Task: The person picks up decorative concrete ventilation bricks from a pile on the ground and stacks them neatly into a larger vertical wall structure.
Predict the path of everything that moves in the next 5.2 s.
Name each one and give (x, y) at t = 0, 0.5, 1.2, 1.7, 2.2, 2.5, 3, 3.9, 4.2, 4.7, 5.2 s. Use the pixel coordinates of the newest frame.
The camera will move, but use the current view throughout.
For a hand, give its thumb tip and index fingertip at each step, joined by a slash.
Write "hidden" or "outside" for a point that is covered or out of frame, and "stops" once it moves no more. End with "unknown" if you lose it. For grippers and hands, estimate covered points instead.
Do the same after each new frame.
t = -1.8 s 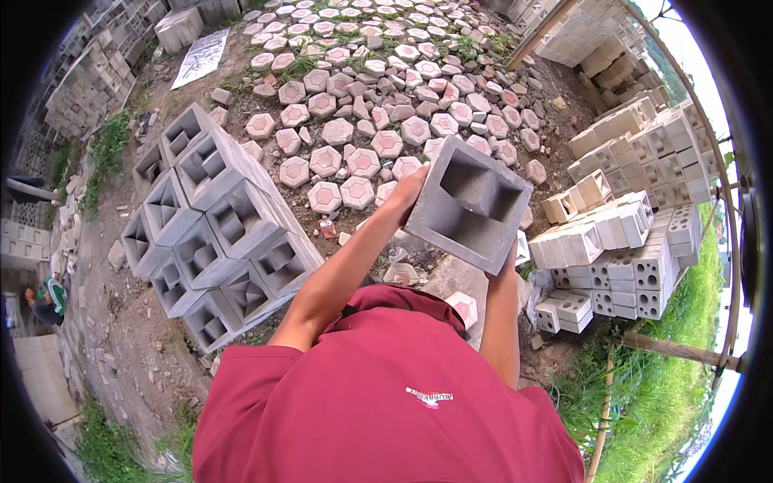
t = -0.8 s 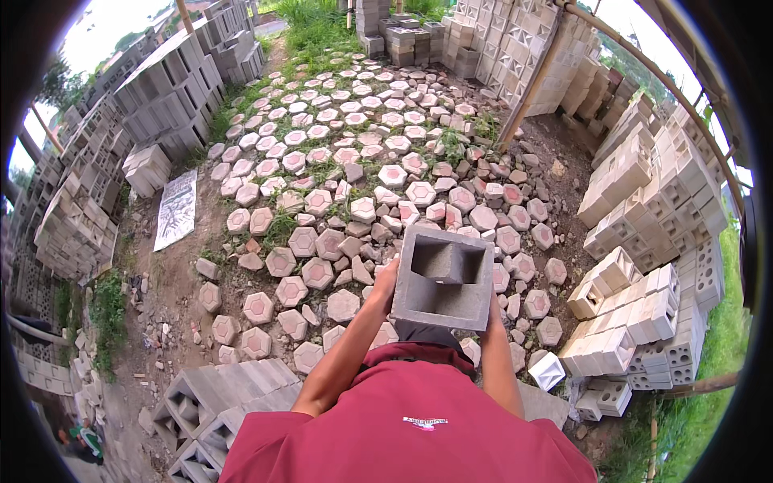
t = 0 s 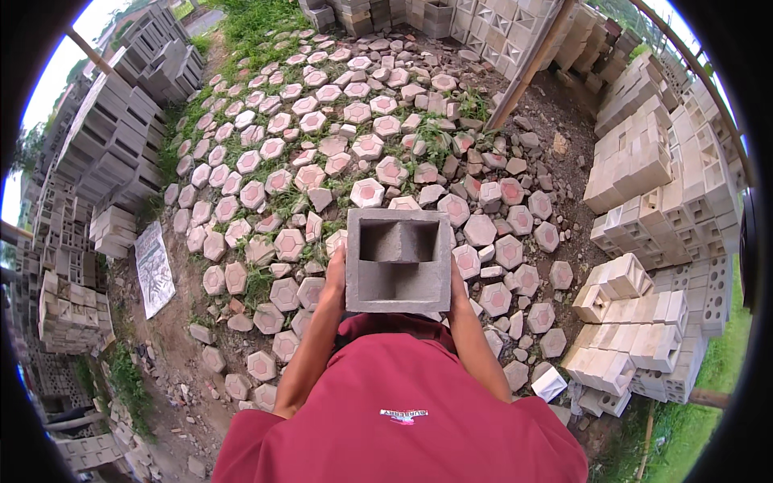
gray square concrete ventilation brick: (399, 260) (388, 96) (366, 16) outside outside outside outside outside outside outside outside
left hand: (341, 243)/(363, 245) (352, 132)/(373, 141) (334, 53)/(345, 57) (341, 28)/(350, 32) outside/(359, 2) outside (372, 11)/(375, 15) outside outside outside (415, 3)/(422, 7)
right hand: (450, 248)/(427, 248) (449, 142)/(431, 146) (410, 45)/(396, 53) (403, 22)/(391, 29) (399, 4)/(393, 7) outside/(389, 3) outside/(408, 7) (423, 2)/(423, 4) outside/(424, 1) (431, 1)/(431, 3) (442, 3)/(442, 5)

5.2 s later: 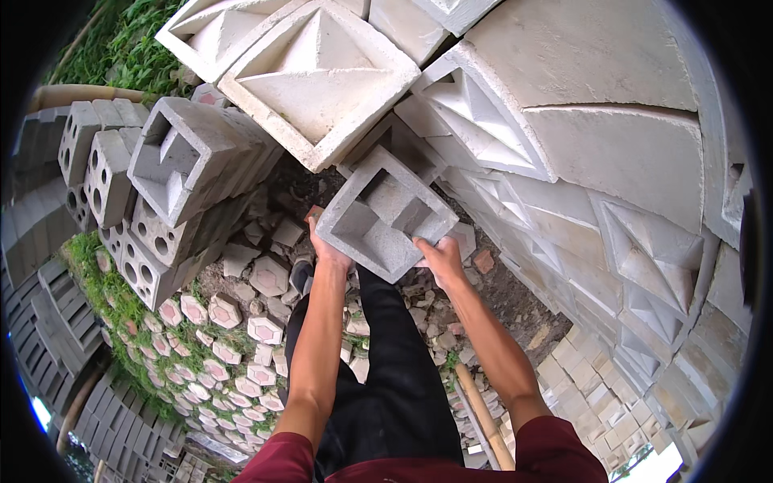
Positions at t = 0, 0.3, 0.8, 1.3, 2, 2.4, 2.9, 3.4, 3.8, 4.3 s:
gray square concrete ventilation brick: (386, 214) (398, 175) (396, 159) (393, 164) (340, 221) (340, 221) (340, 221) hidden hidden hidden
left hand: (310, 215)/(339, 202) (324, 177)/(350, 167) (327, 170)/(350, 158) (338, 167)/(361, 156) (290, 293)/(307, 282) (240, 383)/(246, 370) (287, 452)/(286, 441) (237, 468)/(233, 459) outside/(251, 482) outside
right hand: (417, 240)/(417, 239) (425, 206)/(423, 205) (424, 192)/(423, 194) (432, 186)/(433, 186) (344, 266)/(345, 270) (270, 331)/(281, 331) (242, 431)/(248, 425) (208, 448)/(213, 444) (215, 474)/(219, 470) outside

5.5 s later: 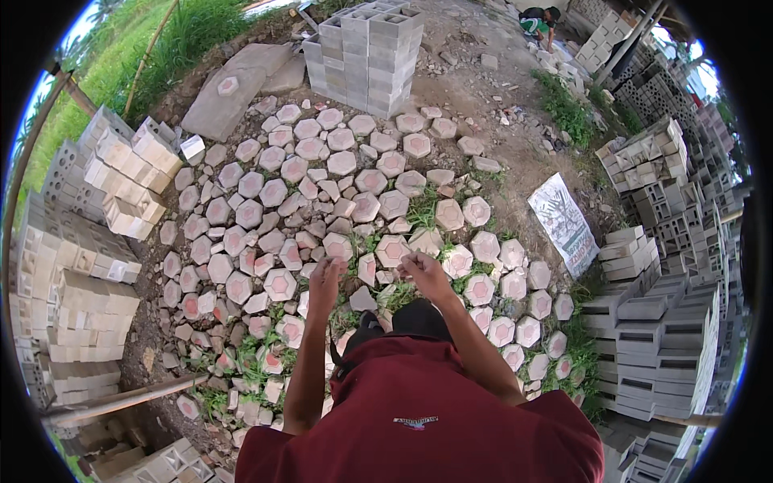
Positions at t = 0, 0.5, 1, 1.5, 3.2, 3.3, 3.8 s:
left hand: (336, 262)/(341, 260) (341, 170)/(348, 174) (311, 111)/(318, 114) (274, 83)/(279, 86) (308, 18)/(310, 22) (319, 21)/(320, 26) (333, 32)/(331, 35)
right hand: (406, 260)/(403, 263) (408, 158)/(406, 163) (354, 101)/(355, 106) (303, 76)/(304, 80) (332, 31)/(333, 40) (338, 36)/(340, 45) (338, 39)/(341, 46)

